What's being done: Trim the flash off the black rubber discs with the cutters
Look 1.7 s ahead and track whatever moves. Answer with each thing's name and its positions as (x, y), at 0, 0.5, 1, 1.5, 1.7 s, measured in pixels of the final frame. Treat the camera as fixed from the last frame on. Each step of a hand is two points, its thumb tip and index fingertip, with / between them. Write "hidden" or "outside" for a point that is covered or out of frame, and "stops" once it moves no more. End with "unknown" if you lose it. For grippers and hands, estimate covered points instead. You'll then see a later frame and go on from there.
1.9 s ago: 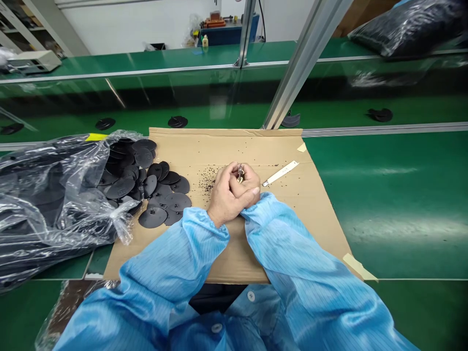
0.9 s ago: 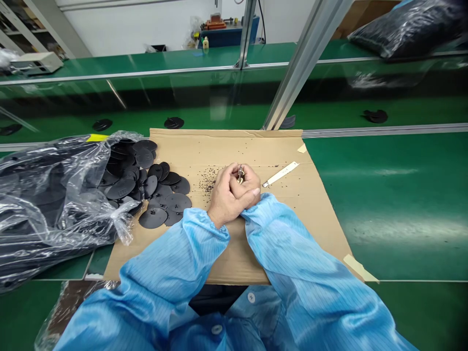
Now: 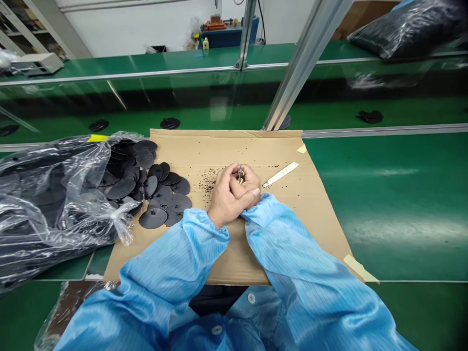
left hand: (257, 192)/(239, 165) (258, 191)/(240, 165) (252, 191)/(237, 166) (245, 194)/(231, 171) (246, 195)/(233, 171)

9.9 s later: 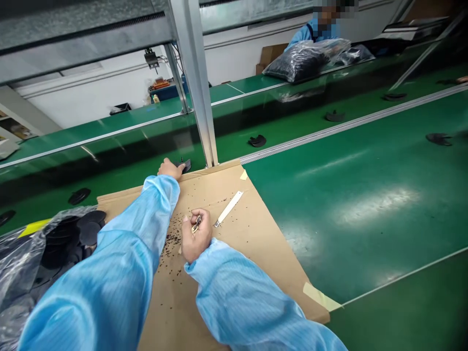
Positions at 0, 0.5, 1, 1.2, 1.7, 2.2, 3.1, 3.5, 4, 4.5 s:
metal cutters with cream handles: (196, 224) (191, 220) (178, 229) (171, 237) (166, 240) (172, 238) (165, 251) (167, 245) (164, 248) (167, 250)
black curved molded part: (186, 166) (168, 175) (132, 248) (132, 246) (130, 247) (131, 247) (139, 241) (134, 242) (136, 252) (138, 255)
left hand: (184, 166)/(171, 162) (163, 170)/(162, 170) (139, 237)/(139, 229) (139, 234)/(139, 225) (138, 235)/(140, 225) (138, 236)/(140, 226) (143, 238)/(144, 229) (131, 230)/(136, 226) (142, 235)/(147, 232) (143, 236)/(149, 232)
right hand: (187, 217)/(192, 213) (177, 220)/(191, 209) (160, 234)/(171, 222) (159, 248)/(162, 224) (164, 244)/(158, 225) (174, 242)/(164, 228) (154, 257)/(151, 248) (157, 245)/(155, 230) (157, 254)/(157, 237) (170, 255)/(161, 240)

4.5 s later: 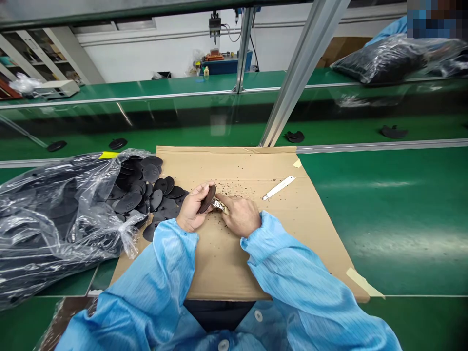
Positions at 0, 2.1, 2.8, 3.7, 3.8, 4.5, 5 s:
metal cutters with cream handles: (220, 206) (187, 157) (237, 189) (235, 191) (235, 191) (238, 191) (232, 195)
flat black rubber disc: hidden (179, 165) (212, 189) (210, 189) (210, 189) (214, 190) (208, 187)
left hand: (212, 185)/(212, 185) (212, 184)/(211, 187) (215, 188)/(212, 180) (217, 190)/(212, 182) (217, 190)/(212, 182) (219, 194)/(217, 186) (212, 186)/(213, 184)
right hand: (224, 210)/(215, 196) (185, 164)/(185, 162) (225, 188)/(226, 186) (223, 190)/(224, 189) (222, 190)/(223, 189) (219, 190)/(226, 187) (216, 195)/(216, 185)

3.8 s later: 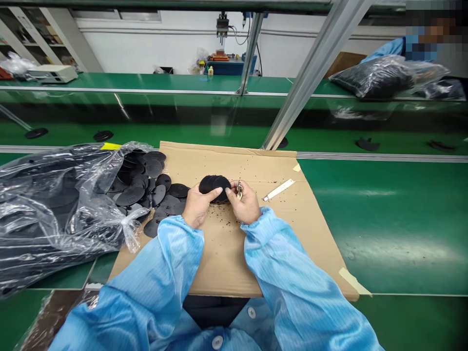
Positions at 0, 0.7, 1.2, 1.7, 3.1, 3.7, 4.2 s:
metal cutters with cream handles: (240, 190) (244, 191) (238, 194) (235, 198) (245, 201) stops
flat black rubber disc: (215, 187) (220, 189) (214, 185) (216, 190) (221, 196) (223, 198) (219, 189)
left hand: (223, 188)/(218, 180) (226, 192)/(223, 185) (218, 184)/(218, 183) (218, 183)/(223, 188) (222, 200)/(217, 198) (220, 201)/(220, 202) (223, 193)/(212, 192)
right hand: (227, 189)/(228, 188) (225, 189)/(231, 185) (223, 193)/(223, 184) (224, 195)/(221, 193) (233, 189)/(230, 189) (234, 191)/(231, 188) (236, 182)/(227, 183)

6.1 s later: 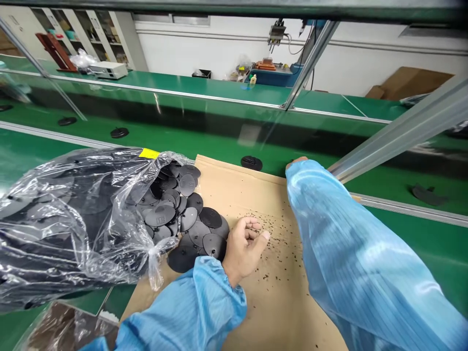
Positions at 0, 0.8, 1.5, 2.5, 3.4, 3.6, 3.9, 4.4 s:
metal cutters with cream handles: hidden (313, 265) (295, 238) (270, 239) (266, 248) (264, 250) (264, 254) (265, 254)
black curved molded part: hidden (271, 250) (258, 232) (256, 231) (254, 241) (257, 246) (258, 249) (261, 250)
left hand: (266, 232)/(259, 223) (273, 244)/(270, 233) (259, 227)/(254, 221) (254, 225)/(253, 223) (257, 229)/(258, 219) (260, 232)/(264, 224) stops
right hand: (285, 148)/(286, 151) (296, 245)/(297, 231) (282, 240)/(286, 218) (276, 247)/(267, 229) (267, 253)/(262, 236) (265, 256)/(258, 240) (266, 261)/(256, 246) (269, 266)/(256, 251)

